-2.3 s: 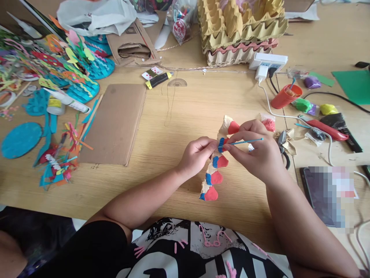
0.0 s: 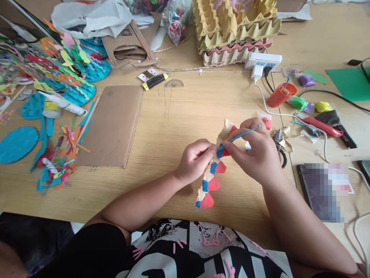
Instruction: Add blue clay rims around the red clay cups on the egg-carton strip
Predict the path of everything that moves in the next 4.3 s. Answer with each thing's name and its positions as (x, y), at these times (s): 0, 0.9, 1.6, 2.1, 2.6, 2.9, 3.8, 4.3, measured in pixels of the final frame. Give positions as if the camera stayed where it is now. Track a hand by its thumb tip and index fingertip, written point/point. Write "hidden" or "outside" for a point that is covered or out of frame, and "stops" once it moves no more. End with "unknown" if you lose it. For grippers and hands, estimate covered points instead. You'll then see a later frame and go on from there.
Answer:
egg-carton strip with red and blue clay cups: (217, 168) (217, 169) (216, 171) (213, 165) (213, 167) (213, 168) (214, 169) (212, 158)
thin blue sculpting tool: (242, 135) (247, 134) (246, 135) (241, 146) (234, 145) (233, 145) (241, 140) (274, 125)
left hand: (217, 146)/(215, 158) (217, 148)/(216, 159) (217, 149)/(216, 160) (213, 141)/(213, 153) (216, 144)/(217, 154) (216, 145)/(215, 156) (216, 146)/(214, 158) (209, 135)/(206, 146)
right hand: (225, 141)/(226, 141) (228, 138)/(230, 138) (227, 139)/(229, 140) (220, 146)/(226, 149) (220, 146)/(222, 146) (220, 146)/(221, 147) (222, 146)/(224, 147) (257, 121)/(253, 125)

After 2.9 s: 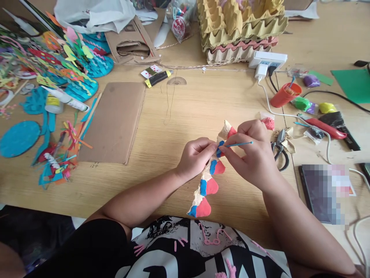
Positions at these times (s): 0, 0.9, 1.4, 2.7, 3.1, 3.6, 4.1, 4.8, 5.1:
egg-carton strip with red and blue clay cups: (216, 167) (216, 168) (214, 157) (214, 152) (215, 153) (216, 153) (217, 155) (216, 159) (215, 160)
thin blue sculpting tool: (236, 144) (245, 140) (279, 125) (241, 147) (241, 147) hidden hidden hidden hidden
left hand: (218, 144)/(217, 154) (219, 145)/(216, 157) (212, 133)/(209, 145) (210, 130)/(215, 139) (211, 133)/(216, 141) (212, 134)/(216, 140) (214, 134)/(217, 142) (213, 133)/(214, 143) (212, 133)/(212, 143)
right hand: (223, 145)/(224, 146) (224, 144)/(226, 146) (262, 120)/(258, 125) (230, 135)/(221, 137) (228, 135)/(224, 139) (231, 133)/(223, 137) (232, 131)/(222, 136) (229, 133)/(220, 138) (227, 135)/(219, 141)

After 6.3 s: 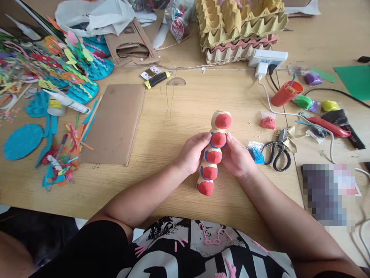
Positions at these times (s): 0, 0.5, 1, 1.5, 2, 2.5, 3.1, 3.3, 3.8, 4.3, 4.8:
egg-carton strip with red and blue clay cups: (213, 156) (213, 155) (216, 154) (221, 156) (214, 155) (221, 155) (219, 155) (219, 153) (217, 152) stops
thin blue sculpting tool: hidden hidden (242, 145) (243, 145) (240, 146) (243, 147) (239, 144) (239, 144) (238, 144) (268, 131) (243, 136)
left hand: (212, 132)/(213, 141) (212, 133)/(214, 141) (208, 130)/(214, 137) (212, 133)/(216, 139) (209, 129)/(216, 136) (214, 134)/(220, 135) (210, 132)/(215, 141) (212, 133)/(218, 140) (212, 138)/(216, 140) (213, 141)/(211, 146) (213, 140)/(216, 142)
right hand: (228, 132)/(219, 137) (228, 130)/(218, 135) (228, 134)/(221, 138) (230, 132)/(225, 140) (227, 137)/(220, 138) (229, 136)/(226, 139) (225, 142)/(223, 138) (224, 140)/(225, 137) (224, 141)/(223, 138) (252, 125)/(257, 121) (225, 138)/(226, 138)

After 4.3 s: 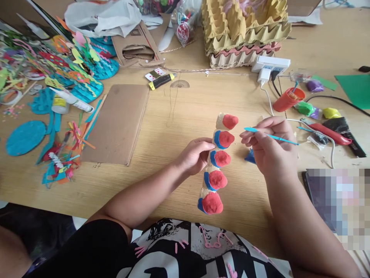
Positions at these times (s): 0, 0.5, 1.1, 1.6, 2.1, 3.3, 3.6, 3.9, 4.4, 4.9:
thin blue sculpting tool: (271, 137) (246, 140) (245, 149) (242, 147) (239, 149) (239, 148) (239, 148) (240, 149) (241, 146) (239, 151)
left hand: (215, 144)/(213, 149) (215, 143)/(218, 146) (216, 143)/(218, 145) (216, 144)/(217, 146) (217, 146)/(218, 147) (218, 148)/(220, 150) stops
right hand: (255, 130)/(261, 126) (228, 142)/(228, 142) (230, 148)/(230, 144) (227, 147)/(226, 147) (224, 148)/(224, 147) (225, 147)/(226, 147) stops

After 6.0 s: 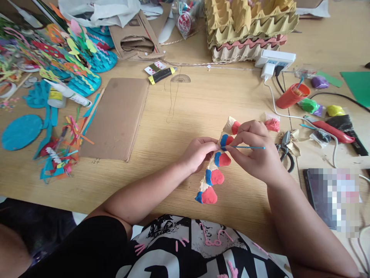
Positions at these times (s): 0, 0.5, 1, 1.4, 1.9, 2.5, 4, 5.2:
thin blue sculpting tool: (245, 148) (244, 147) (246, 147) (245, 148) (251, 143) (249, 144) (246, 149) (244, 147)

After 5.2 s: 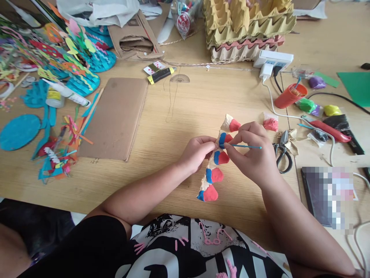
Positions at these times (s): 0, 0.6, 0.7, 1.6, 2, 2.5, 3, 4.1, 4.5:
thin blue sculpting tool: (242, 146) (243, 147) (243, 146) (243, 146) (253, 144) (243, 147) (244, 148) (242, 147) (258, 144)
left hand: (219, 145)/(221, 146) (219, 145)/(221, 145) (218, 145)/(221, 145) (219, 144)/(221, 145) (219, 144)/(221, 145) (219, 144)/(219, 146) (220, 145)/(221, 146) (220, 145)/(221, 146) (215, 137)/(218, 140)
right hand: (227, 143)/(232, 147) (227, 142)/(232, 147) (227, 142)/(232, 146) (227, 143)/(231, 147) (232, 141)/(237, 144) (228, 144)/(229, 145) (226, 145)/(230, 148) (226, 142)/(231, 147) (234, 140)/(241, 141)

